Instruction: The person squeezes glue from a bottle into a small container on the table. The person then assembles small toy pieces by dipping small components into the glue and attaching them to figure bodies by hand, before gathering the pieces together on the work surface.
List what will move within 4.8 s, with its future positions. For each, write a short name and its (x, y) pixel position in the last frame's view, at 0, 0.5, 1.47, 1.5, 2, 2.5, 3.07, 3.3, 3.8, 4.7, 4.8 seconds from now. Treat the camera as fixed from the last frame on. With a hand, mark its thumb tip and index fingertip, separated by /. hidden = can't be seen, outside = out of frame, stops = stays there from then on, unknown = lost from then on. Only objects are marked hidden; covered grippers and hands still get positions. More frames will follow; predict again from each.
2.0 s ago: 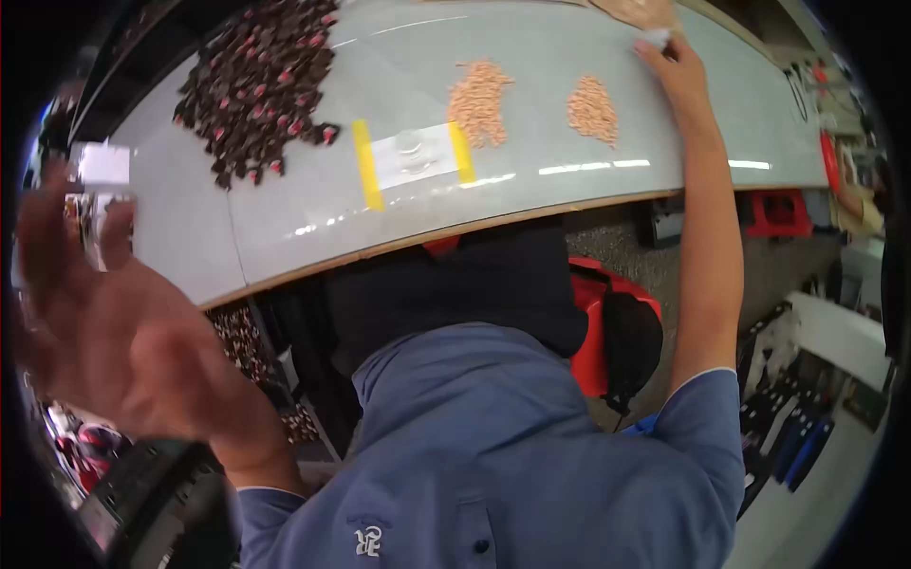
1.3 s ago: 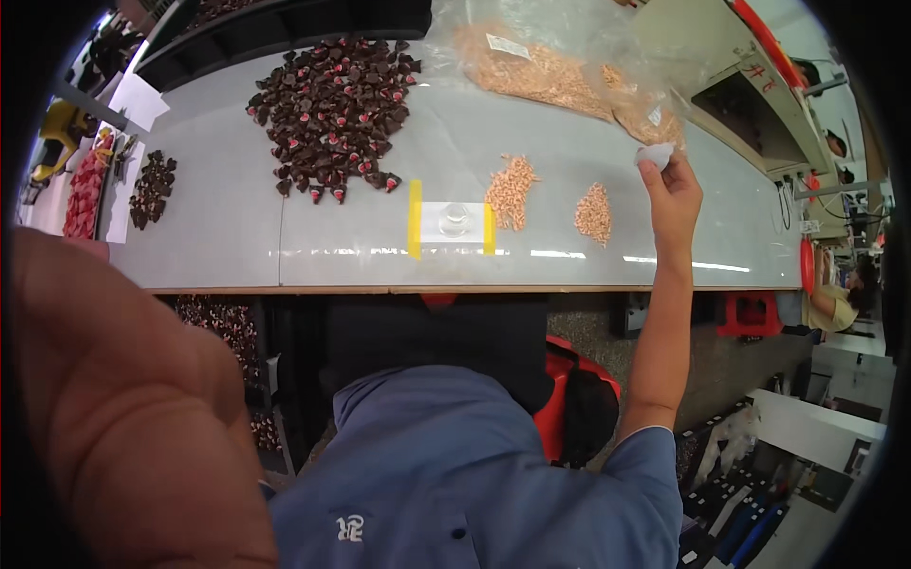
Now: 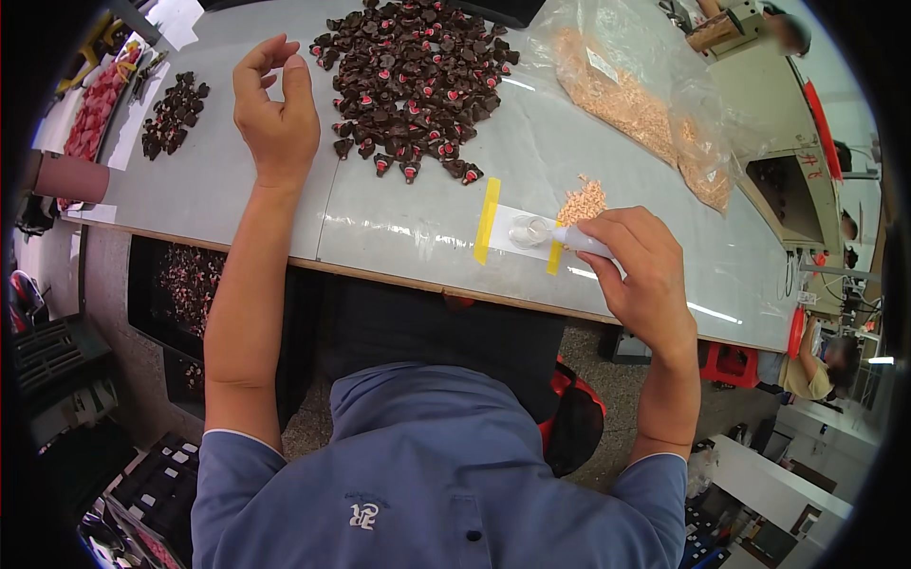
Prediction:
small white glue bottle: (584, 240) (583, 243) (642, 249) (653, 249) (704, 271) stops
tiny peach toy component: hidden hidden hidden hidden hidden (580, 255) (581, 246) (602, 252) (574, 277) (509, 332) (511, 331)
left hand: (294, 57)/(282, 39) (298, 59)/(283, 40) (294, 64)/(284, 47) (292, 65)/(282, 50) (302, 65)/(299, 54) (307, 72)/(306, 57) (300, 75)/(300, 59) (323, 144)/(323, 129) (502, 306)/(497, 307) (505, 329)/(502, 332) (505, 330)/(500, 333)
right hand: (590, 251)/(590, 226) (590, 253)/(589, 231) (623, 260)/(643, 228) (633, 259)/(654, 229) (695, 268)/(709, 261) (590, 265)/(593, 262) (588, 252)/(594, 253) (606, 260)/(611, 259) (515, 314)/(513, 295) (521, 333)/(526, 327) (521, 334)/(528, 329)

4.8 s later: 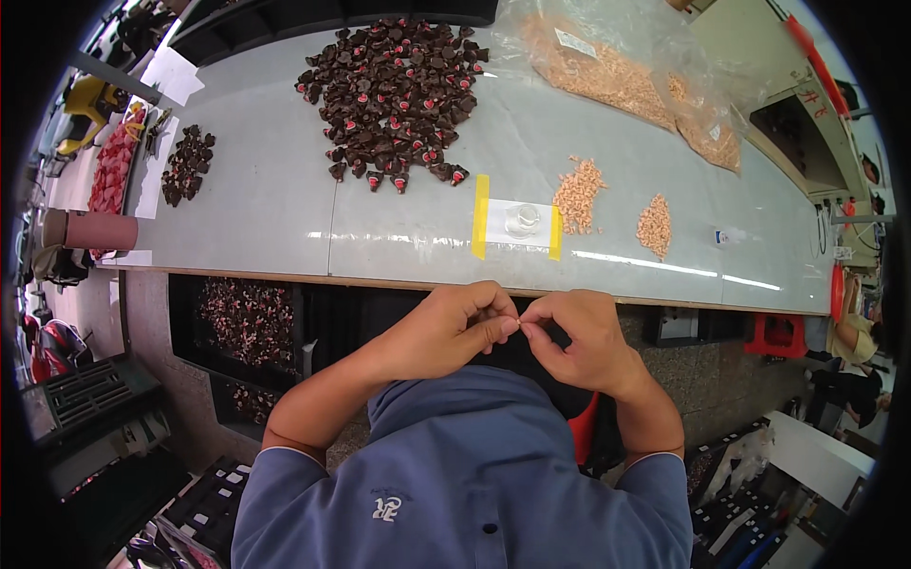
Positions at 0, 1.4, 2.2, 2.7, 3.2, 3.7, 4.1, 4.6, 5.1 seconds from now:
dark brown toy figure body: hidden hidden hidden (446, 189) (472, 223) (476, 233) (485, 223) (511, 249) (480, 247)
tiny peach toy component: (520, 323) (572, 268) (570, 260) (568, 251) (552, 222) (560, 233) (566, 241) (574, 253) (495, 252)
left hand: (513, 323)/(510, 326) (463, 179)/(462, 160) (453, 192)/(464, 178) (453, 215)/(457, 200) (471, 230)/(475, 214) (478, 240)/(482, 223) (476, 230)/(480, 215) (496, 239)/(499, 230) (476, 248)/(478, 237)
right hand: (530, 324)/(534, 319) (583, 269)/(586, 267) (581, 261)/(584, 259) (581, 254)/(583, 251) (571, 225)/(569, 223) (556, 224)/(556, 220) (582, 238)/(587, 230) (588, 254)/(590, 253) (514, 255)/(514, 254)

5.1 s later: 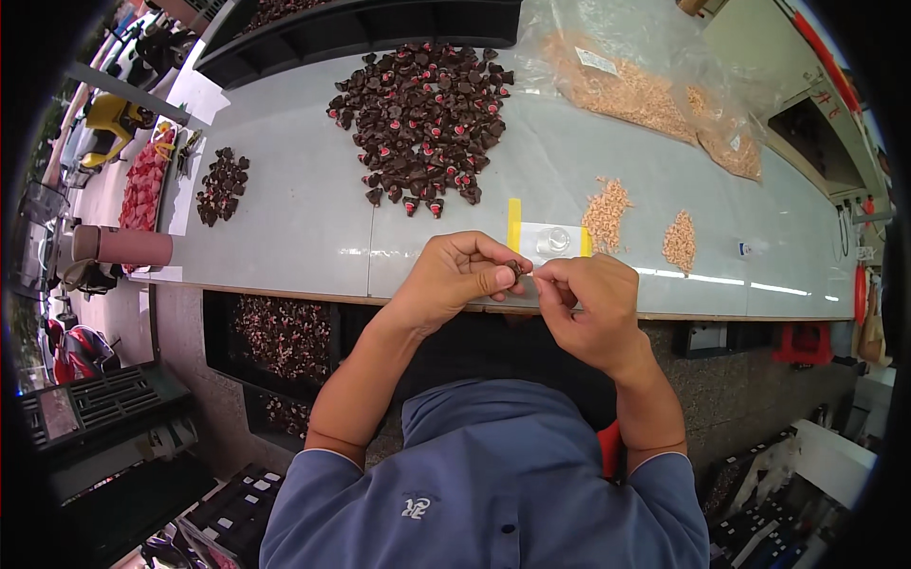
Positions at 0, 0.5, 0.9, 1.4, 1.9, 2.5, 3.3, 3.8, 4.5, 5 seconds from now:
dark brown toy figure body: (515, 269) (520, 277) (510, 276) (498, 275) (523, 269) (534, 255) (550, 326) (539, 328) (537, 322) (516, 322)
tiny peach toy component: (530, 275) (529, 280) (516, 283) (498, 282) hidden hidden hidden hidden hidden hidden
tiny peach toy component: hidden hidden hidden (685, 276) hidden hidden (564, 319) (555, 318) (543, 316) (561, 328)
left hand: (511, 270)/(513, 259) (519, 274)/(522, 262) (504, 274)/(512, 260) (492, 276)/(499, 262) (514, 266)/(522, 257) (525, 257)/(535, 245) (549, 322)/(548, 327) (542, 323)/(540, 327) (535, 318)/(533, 315) (518, 323)/(516, 319)
right hand: (547, 277)/(547, 277) (543, 280)/(543, 280) (583, 276)/(579, 264) (697, 280)/(697, 278) (679, 260)/(683, 262) (673, 258)/(679, 261) (565, 320)/(575, 323) (548, 323)/(557, 327) (550, 317)/(550, 312) (581, 322)/(574, 326)

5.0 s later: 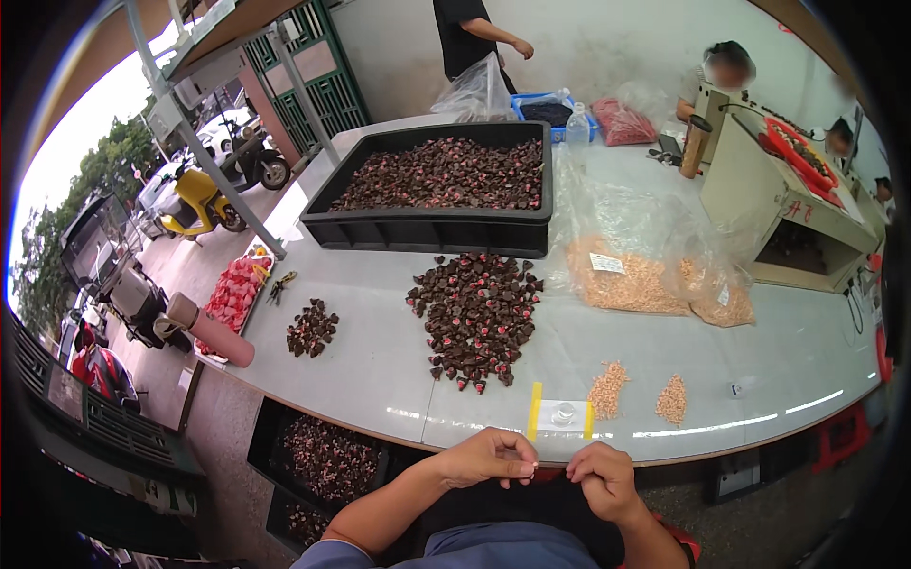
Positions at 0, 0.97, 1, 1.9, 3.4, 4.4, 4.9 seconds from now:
dark brown toy figure body: (531, 468) hidden hidden hidden (530, 442) (532, 440) (519, 447)
tiny peach toy component: (565, 471) hidden hidden (537, 472) hidden (531, 433) (524, 434)
left hand: (532, 468)/(531, 466) (522, 475)/(522, 473) (521, 476)/(521, 474) (536, 477)/(533, 476) (526, 433)/(536, 431) (526, 432)/(536, 430) (519, 438)/(528, 439)
right hand: (582, 467)/(576, 470) (539, 476)/(541, 472) (537, 478)/(540, 473) (549, 476)/(549, 472) (590, 407)/(589, 403) (548, 432)/(543, 428) (529, 435)/(543, 414)

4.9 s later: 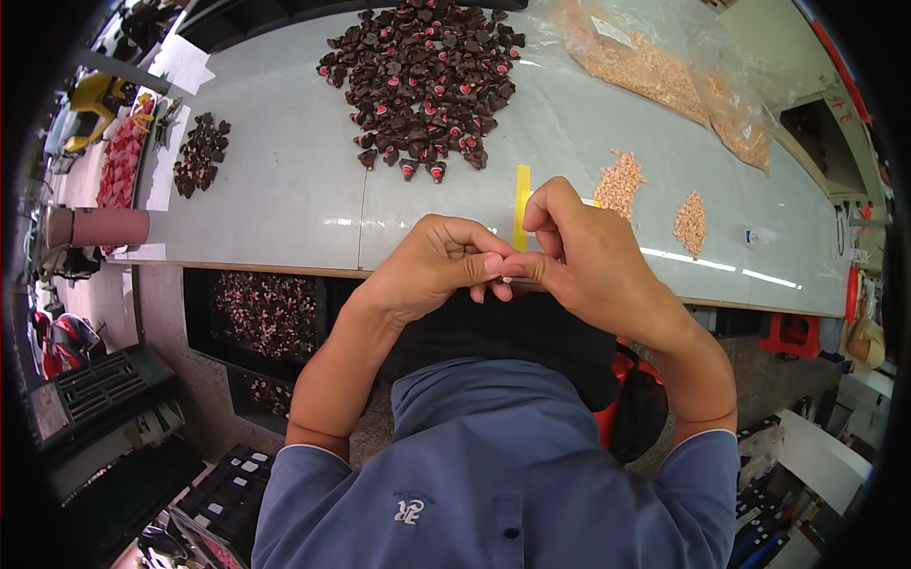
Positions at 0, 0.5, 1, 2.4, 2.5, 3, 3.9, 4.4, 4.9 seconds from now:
dark brown toy figure body: (505, 272) (496, 257) hidden (279, 228) (292, 230) (439, 288) hidden hidden hidden
left hand: (503, 258)/(515, 257) (488, 241)/(501, 241) (263, 171)/(258, 163) (265, 239)/(279, 214) (274, 238)/(287, 214) (437, 298)/(455, 252) (234, 164)/(218, 161) (253, 187)/(265, 204) (259, 179)/(276, 179)
right hand: (519, 254)/(541, 223) (684, 254)/(669, 267) (686, 238)/(674, 252) (671, 251)/(664, 251) (671, 253)/(665, 251) (470, 344)/(471, 291) (606, 280)/(605, 277) (516, 335)/(531, 336) (487, 260)/(484, 250)

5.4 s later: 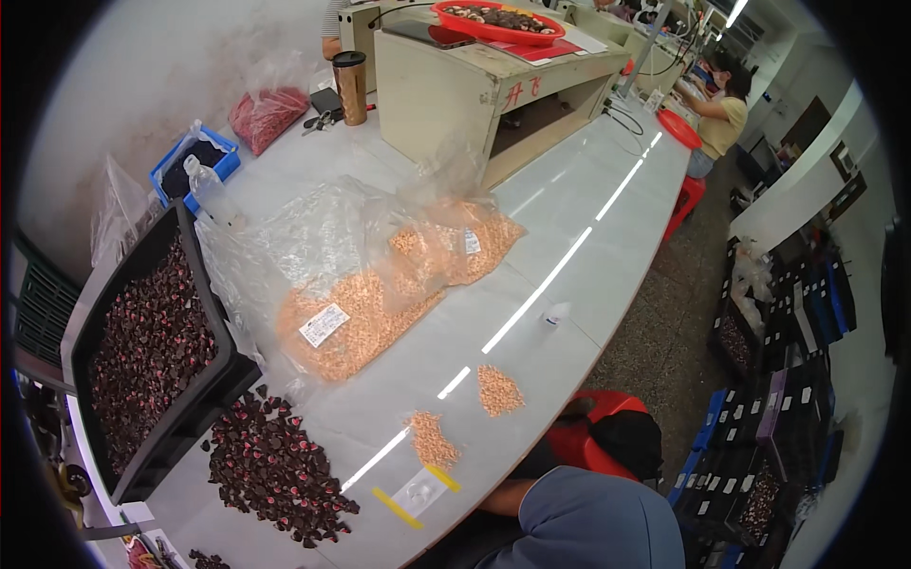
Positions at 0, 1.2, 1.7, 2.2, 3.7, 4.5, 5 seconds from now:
red plastic stool: (601, 434) (591, 443) (587, 429) (574, 439) (576, 472) (587, 507) (587, 507)
left hand: outside outside/(271, 555) outside/(268, 566) (257, 566)/(267, 562) (254, 565)/(261, 557) (276, 564)/(282, 555) (298, 564)/(304, 556)
right hand: (426, 502)/(418, 498) (553, 460)/(553, 445) (553, 434)/(549, 413) (522, 439)/(522, 430) (613, 426)/(609, 438) (625, 387)/(628, 385) (485, 395)/(486, 392)

